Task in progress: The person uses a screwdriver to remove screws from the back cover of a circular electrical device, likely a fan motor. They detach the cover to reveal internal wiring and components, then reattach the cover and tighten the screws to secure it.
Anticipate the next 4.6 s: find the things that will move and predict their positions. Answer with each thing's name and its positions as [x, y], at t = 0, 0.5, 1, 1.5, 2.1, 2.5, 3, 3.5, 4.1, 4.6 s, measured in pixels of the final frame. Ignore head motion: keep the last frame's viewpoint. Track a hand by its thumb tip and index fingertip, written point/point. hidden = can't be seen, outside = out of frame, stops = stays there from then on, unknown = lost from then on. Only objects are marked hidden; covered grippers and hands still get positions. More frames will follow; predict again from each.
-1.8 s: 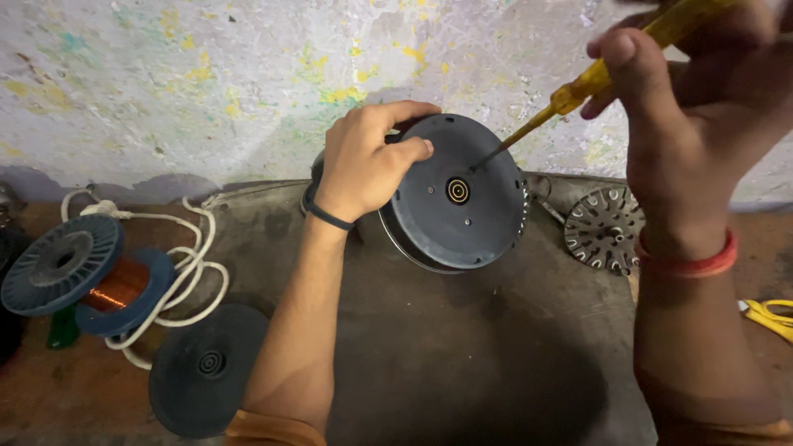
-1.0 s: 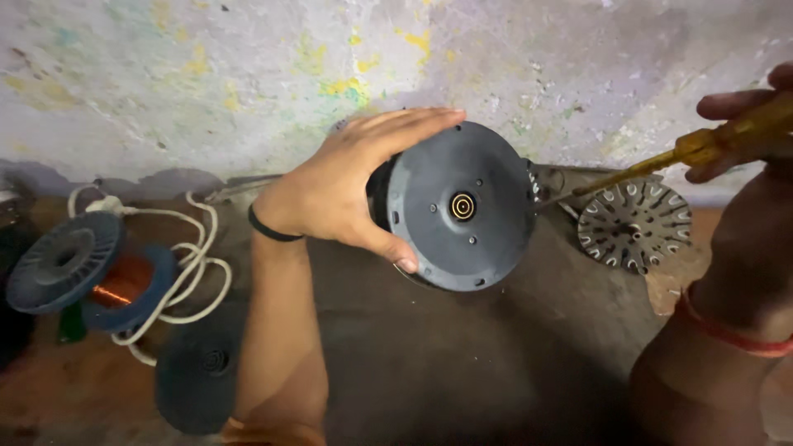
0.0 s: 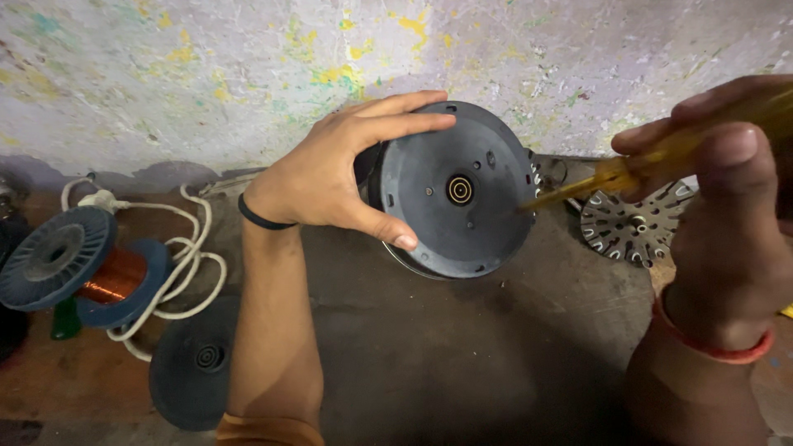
yellow screwdriver: [642, 170] [629, 169] [636, 186] [634, 218] [634, 208] [636, 194] [638, 196] [638, 193] [666, 156] [698, 175]
round black plastic cover: [458, 190] [458, 190] [458, 191] [457, 188] [456, 187] [457, 188] [458, 188] [457, 187] [465, 175] [463, 177]
left hand: [406, 251]/[450, 124] [408, 252]/[450, 128] [407, 249]/[448, 130] [407, 248]/[446, 130] [407, 246]/[446, 130] [407, 246]/[446, 132] [407, 246]/[446, 129] [407, 243]/[446, 129] [414, 224]/[444, 117] [411, 240]/[444, 107]
right hand: [742, 138]/[690, 135] [733, 147]/[681, 133] [714, 188]/[699, 161] [691, 229]/[704, 182] [692, 238]/[717, 182] [685, 227]/[712, 172] [684, 217]/[709, 168] [687, 215]/[711, 170] [652, 222]/[761, 102] [601, 217]/[726, 55]

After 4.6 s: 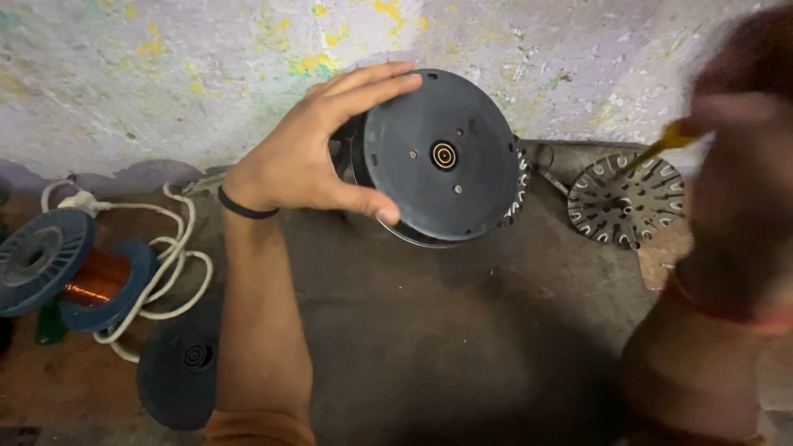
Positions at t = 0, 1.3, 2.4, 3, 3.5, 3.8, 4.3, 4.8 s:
yellow screwdriver: [675, 135] [585, 148] [575, 180] hidden hidden hidden hidden hidden
round black plastic cover: [441, 155] [469, 116] [495, 109] [479, 124] [440, 155] [438, 156] [448, 149] [458, 144]
steel kettle body with wiring: [404, 201] [420, 194] [417, 177] [417, 174] [385, 206] [388, 212] [402, 209] [407, 201]
left hand: [392, 222]/[418, 83] [401, 154]/[404, 77] [381, 85]/[364, 104] [370, 78]/[367, 89] [401, 169]/[403, 88] [406, 221]/[404, 86] [415, 196]/[400, 85] [411, 190]/[397, 90]
right hand: [579, 186]/[700, 8] [526, 194]/[537, 101] [549, 145]/[569, 100] [507, 186]/[537, 129] [438, 244]/[483, 184] [440, 254]/[480, 191] [526, 227]/[533, 142] [512, 229]/[515, 159]

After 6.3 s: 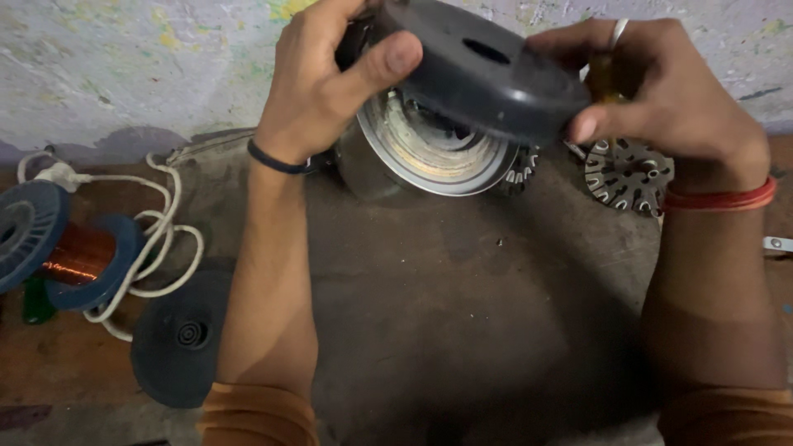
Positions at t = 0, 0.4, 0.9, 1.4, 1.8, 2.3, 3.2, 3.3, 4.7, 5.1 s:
yellow screwdriver: [605, 81] [590, 103] [591, 103] [597, 106] [593, 106] [592, 108] [586, 106] [585, 107] [577, 109] [585, 111]
round black plastic cover: [481, 68] [459, 105] [466, 104] [468, 108] [464, 108] [462, 111] [456, 117] [456, 116] [454, 111] [457, 109]
steel kettle body with wiring: [424, 142] [401, 172] [412, 170] [412, 173] [410, 173] [408, 174] [403, 172] stops
left hand: [409, 63]/[402, 23] [402, 171]/[404, 19] [410, 187]/[410, 15] [411, 190]/[407, 15] [411, 189]/[411, 14] [410, 190]/[409, 18] [399, 215]/[424, 32] [400, 216]/[425, 35] [404, 211]/[427, 33] [413, 190]/[418, 67]
right hand: [564, 145]/[542, 51] [534, 201]/[509, 71] [543, 191]/[511, 65] [551, 188]/[517, 70] [547, 190]/[516, 70] [545, 189]/[513, 72] [539, 192]/[502, 73] [534, 196]/[499, 69] [520, 204]/[496, 69] [523, 185]/[503, 62]

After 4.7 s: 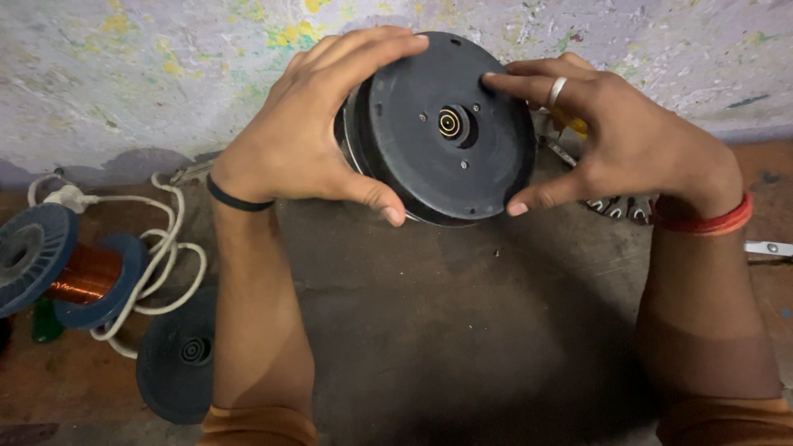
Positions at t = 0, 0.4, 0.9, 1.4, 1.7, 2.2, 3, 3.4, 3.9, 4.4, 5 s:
yellow screwdriver: [574, 123] [582, 125] [723, 37] hidden hidden hidden hidden [559, 111] [580, 107] [605, 104] [632, 123]
round black plastic cover: [449, 126] [452, 125] [451, 129] [453, 127] [452, 124] [452, 125] [449, 127] [448, 123] [452, 126] [475, 88] [487, 27]
steel kettle body with wiring: [399, 186] [399, 185] [394, 189] [399, 188] [395, 187] [390, 189] [390, 191] [389, 193] [386, 194] [414, 175] [425, 144]
left hand: [400, 229]/[420, 50] [409, 207]/[411, 84] [404, 208]/[408, 90] [405, 202]/[399, 79] [406, 202]/[398, 72] [402, 213]/[403, 46] [395, 216]/[410, 52] [390, 207]/[401, 49] [394, 210]/[407, 48] [396, 162]/[397, 22] [335, 20]/outside
right hand: [518, 219]/[491, 82] [520, 199]/[498, 76] [555, 177]/[597, 11] [518, 225]/[540, 34] [483, 240]/[487, 54] [480, 243]/[488, 48] [496, 238]/[486, 70] [510, 217]/[492, 56] [515, 232]/[491, 62] [525, 192]/[531, 29] [607, 58]/[577, 31]

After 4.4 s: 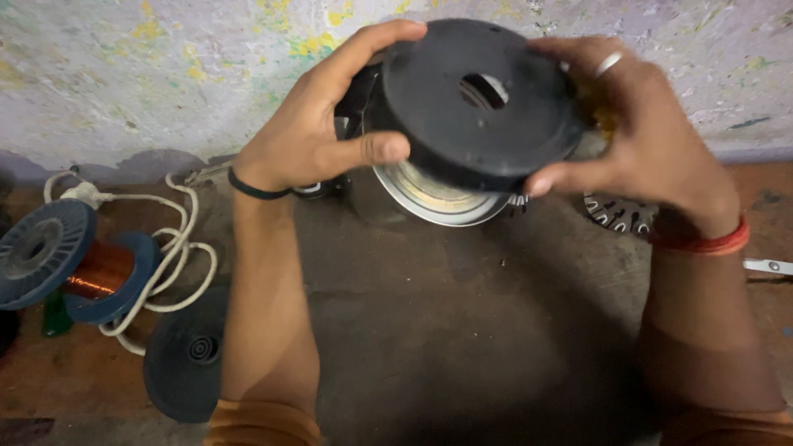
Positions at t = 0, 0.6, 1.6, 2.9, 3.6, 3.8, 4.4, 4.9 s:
yellow screwdriver: [601, 118] [626, 135] [696, 125] [539, 93] [577, 112] [589, 117] [620, 97] hidden
round black plastic cover: [481, 102] [492, 47] [503, 44] [461, 102] [476, 110] [488, 95] [516, 71] [476, 110]
steel kettle body with wiring: [424, 180] [434, 152] [430, 146] [413, 186] [405, 186] [420, 167] [425, 152] [408, 177]
left hand: [407, 167]/[411, 41] [357, 39]/outside [330, 19]/[386, 6] [438, 178]/[406, 32] [407, 162]/[401, 6] [373, 113]/outside [388, 88]/[388, 71] [399, 77]/[391, 44]
right hand: [527, 198]/[533, 49] [601, 76]/[575, 51] [550, 144]/[603, 53] [489, 213]/[515, 39] [509, 225]/[520, 46] [529, 208]/[532, 36] [548, 186]/[560, 24] [511, 220]/[516, 58]

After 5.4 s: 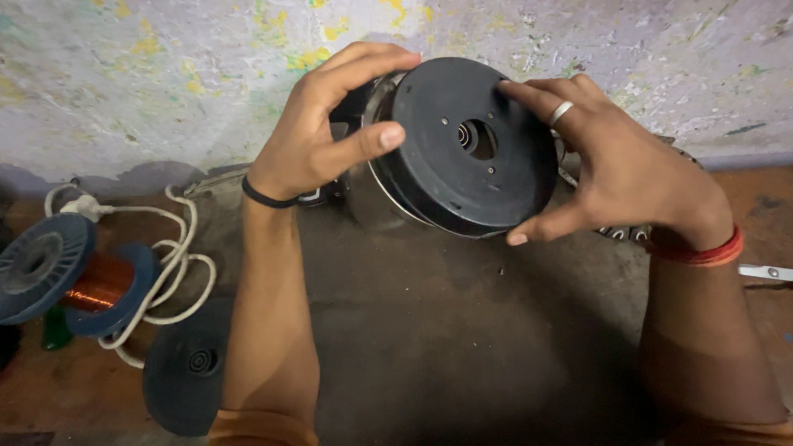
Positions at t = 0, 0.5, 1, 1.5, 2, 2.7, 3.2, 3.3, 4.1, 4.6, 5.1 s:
yellow screwdriver: hidden hidden hidden [619, 179] [590, 144] hidden hidden hidden hidden hidden hidden
round black plastic cover: [475, 142] [473, 142] [467, 131] [504, 91] [489, 125] [465, 142] [478, 142] [480, 142] [469, 139] [470, 134] [465, 131]
steel kettle body with wiring: [390, 192] [398, 197] [404, 199] [432, 159] [424, 178] [387, 189] [397, 185] [399, 184] [388, 184] [389, 183] [393, 187]
left hand: [397, 145]/[408, 73] [410, 198]/[416, 62] [399, 146]/[407, 51] [396, 98]/[395, 35] [395, 114]/[396, 77] [373, 89]/[381, 66] [371, 94]/[377, 71] [370, 99]/[362, 60] [375, 81]/[383, 65] [408, 125]/[405, 59] [412, 180]/[411, 61]
right hand: [518, 246]/[510, 83] [509, 248]/[519, 90] [492, 236]/[516, 95] [601, 153]/[531, 102] [547, 216]/[523, 85] [509, 245]/[497, 88] [507, 243]/[510, 87] [509, 241]/[514, 85] [497, 243]/[510, 84] [502, 234]/[506, 83] [489, 237]/[500, 85]

